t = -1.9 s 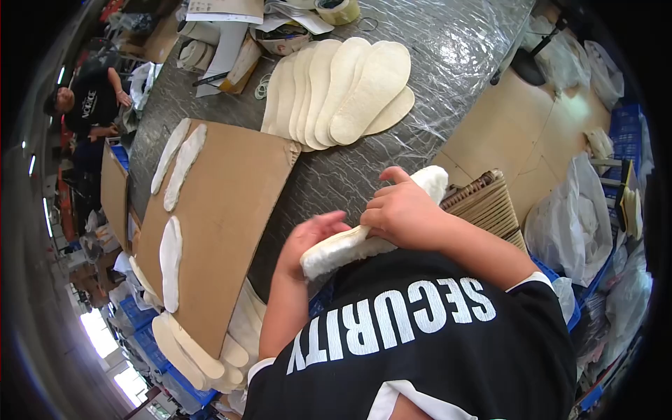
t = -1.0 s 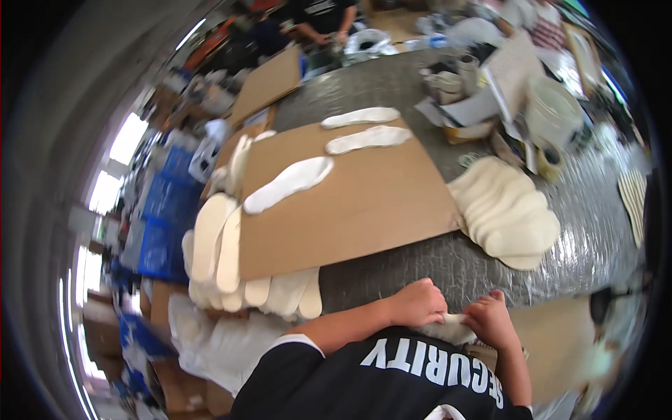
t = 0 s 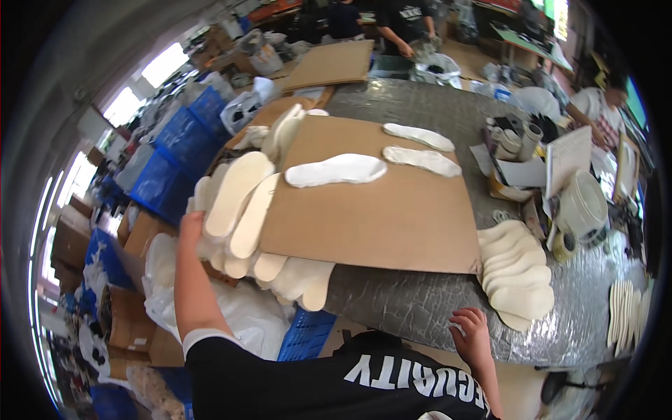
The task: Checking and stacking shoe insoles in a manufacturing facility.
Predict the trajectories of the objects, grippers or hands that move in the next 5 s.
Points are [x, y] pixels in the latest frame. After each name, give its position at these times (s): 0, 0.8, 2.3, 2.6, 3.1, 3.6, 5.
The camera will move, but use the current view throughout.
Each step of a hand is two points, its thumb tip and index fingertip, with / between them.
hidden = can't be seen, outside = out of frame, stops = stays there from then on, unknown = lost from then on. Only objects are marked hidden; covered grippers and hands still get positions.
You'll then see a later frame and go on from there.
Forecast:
white fleece insole liner: [336, 170] [388, 222] [434, 313] [434, 313] [434, 313] [446, 321] [448, 311]
cream felt insole: [523, 301] [523, 301] [557, 369] [494, 332] [423, 338] [418, 309] [419, 312]
left hand: [201, 215]/[202, 215] [363, 246]/[358, 230] [498, 288]/[496, 285] [507, 311]/[504, 321] [407, 344]/[423, 316] [385, 321]/[400, 300] [391, 318]/[409, 299]
right hand: [453, 330]/[454, 321] [440, 339]/[442, 330] [548, 369]/[555, 369] [451, 354]/[461, 342] [441, 348]/[440, 342] [445, 336]/[449, 323] [445, 335]/[445, 321]

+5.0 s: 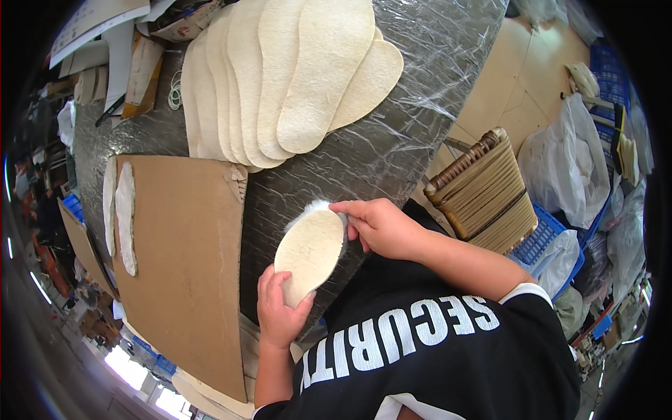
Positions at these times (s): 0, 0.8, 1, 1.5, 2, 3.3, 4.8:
white fleece insole liner: [313, 212] [316, 210] [316, 210] [287, 248] [287, 249] [281, 273] [277, 272]
cream felt insole: [308, 258] [311, 258] [317, 256] [314, 266] [313, 269] [292, 274] [288, 286]
left hand: [311, 296]/[286, 275] [314, 294]/[289, 273] [317, 294]/[294, 273] [333, 296]/[304, 270] [295, 295]/[284, 286] [283, 294]/[289, 287] [288, 276]/[293, 274]
right hand: [352, 222]/[330, 210] [359, 244]/[344, 220] [362, 249]/[350, 216] [356, 277]/[304, 242] [361, 273]/[308, 239] [319, 303]/[266, 296] [322, 304]/[262, 295]

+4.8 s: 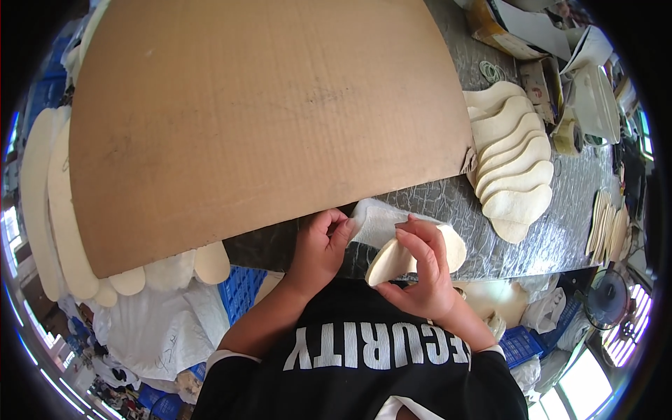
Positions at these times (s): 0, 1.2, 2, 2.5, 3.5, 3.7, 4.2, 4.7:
white fleece insole liner: [386, 222] [384, 229] [383, 230] [385, 235] [384, 247] [386, 250] [381, 250] [376, 253]
cream felt insole: [415, 253] [408, 255] [409, 249] [390, 250] [376, 265] [376, 272] [371, 273] [378, 263]
left hand: [351, 224]/[347, 224] [365, 235]/[365, 242] [364, 242]/[361, 248] [328, 268]/[316, 259] [358, 273]/[361, 243] [357, 274]/[365, 253] [352, 272]/[357, 257] [348, 257]/[356, 236]
right hand: [377, 283]/[396, 232] [383, 280]/[395, 229] [376, 270]/[387, 226] [378, 262]/[407, 206] [398, 272]/[399, 261] [394, 278]/[394, 264] [383, 279]/[392, 256] [388, 267]/[399, 262]

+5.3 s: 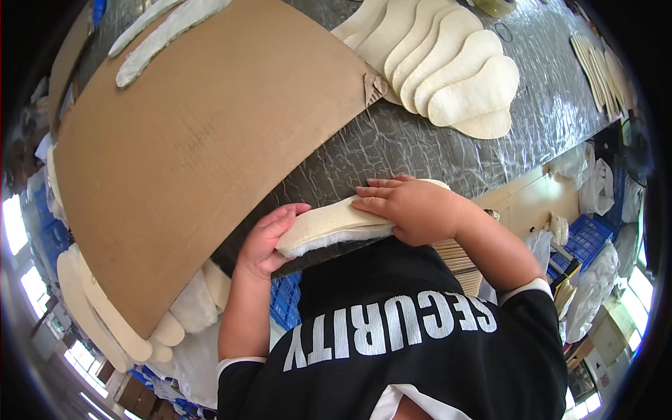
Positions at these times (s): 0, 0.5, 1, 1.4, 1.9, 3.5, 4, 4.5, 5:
white fleece insole liner: [352, 236] [362, 214] [362, 211] [365, 210] [384, 209] [442, 180] [438, 204] [416, 240] [409, 246]
cream felt insole: [355, 217] [360, 200] [362, 198] [369, 200] [382, 195] [424, 176] [427, 223] [409, 249] [404, 256]
left hand: [283, 216]/[306, 214] [352, 229]/[340, 196] [352, 219]/[349, 197] [367, 216]/[364, 198] [371, 211]/[370, 199] [398, 257]/[401, 245] [423, 233]/[444, 228] [405, 244]/[424, 237] [401, 249]/[412, 239]
right hand: [393, 226]/[355, 203] [393, 223]/[378, 198] [382, 222]/[383, 199] [382, 215]/[382, 201] [395, 220]/[395, 198] [440, 212]/[405, 196] [448, 231]/[413, 228] [413, 231]/[403, 241] [408, 239]/[399, 248]

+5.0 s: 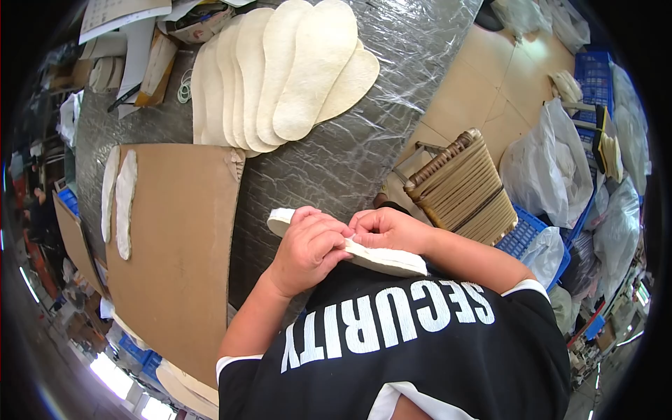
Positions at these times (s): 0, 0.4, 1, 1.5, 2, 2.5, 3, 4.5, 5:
white fleece insole liner: [354, 247] [349, 223] [360, 210] [358, 194] [344, 211] [329, 229] [338, 244] [333, 181] [164, 328]
cream felt insole: [354, 258] [354, 241] [367, 227] [361, 224] [346, 217] [332, 208] [331, 241] hidden [167, 336]
left hand: [346, 255]/[339, 247] [339, 244]/[330, 242] [359, 234]/[348, 229] [363, 214]/[353, 209] [343, 186]/[341, 188] [336, 163]/[352, 174] [362, 176]/[374, 189] [343, 217]/[309, 199] [243, 354]/[221, 353]
right hand: [353, 241]/[355, 250] [408, 194]/[358, 212] [394, 215]/[379, 189] [388, 204]/[370, 180] [357, 167]/[337, 154] [355, 209]/[332, 158] [368, 206]/[352, 191] [368, 176]/[367, 161] [266, 283]/[242, 272]

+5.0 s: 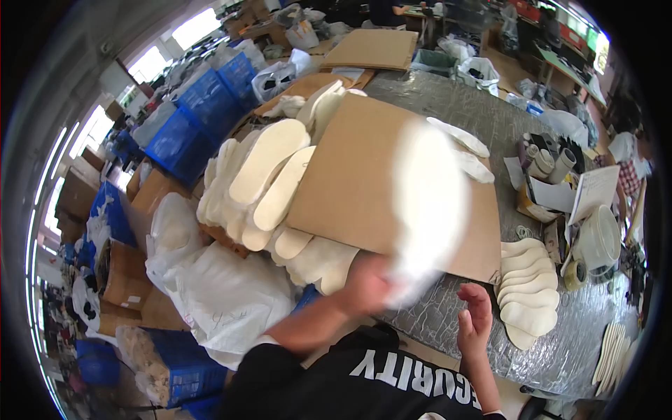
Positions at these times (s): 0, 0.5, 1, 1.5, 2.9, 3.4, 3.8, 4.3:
white fleece insole liner: [475, 168] [475, 168] [460, 164] [521, 216] [448, 328] [448, 328] [448, 328] [453, 340]
cream felt insole: [528, 318] [528, 318] [528, 318] [528, 318] [528, 315] [556, 349] [520, 337] [465, 329]
left hand: [388, 280]/[389, 257] [216, 157]/[220, 151] [418, 148]/[413, 153] [478, 204]/[483, 199] [498, 292]/[502, 295] [503, 293]/[502, 292] [496, 345]/[491, 345] [425, 342]/[440, 308]
right hand: [458, 310]/[466, 295] [463, 314]/[463, 313] [426, 288]/[429, 266] [493, 278]/[470, 263] [495, 318]/[507, 302] [554, 353]/[559, 351] [438, 354]/[445, 350] [461, 358]/[475, 354]

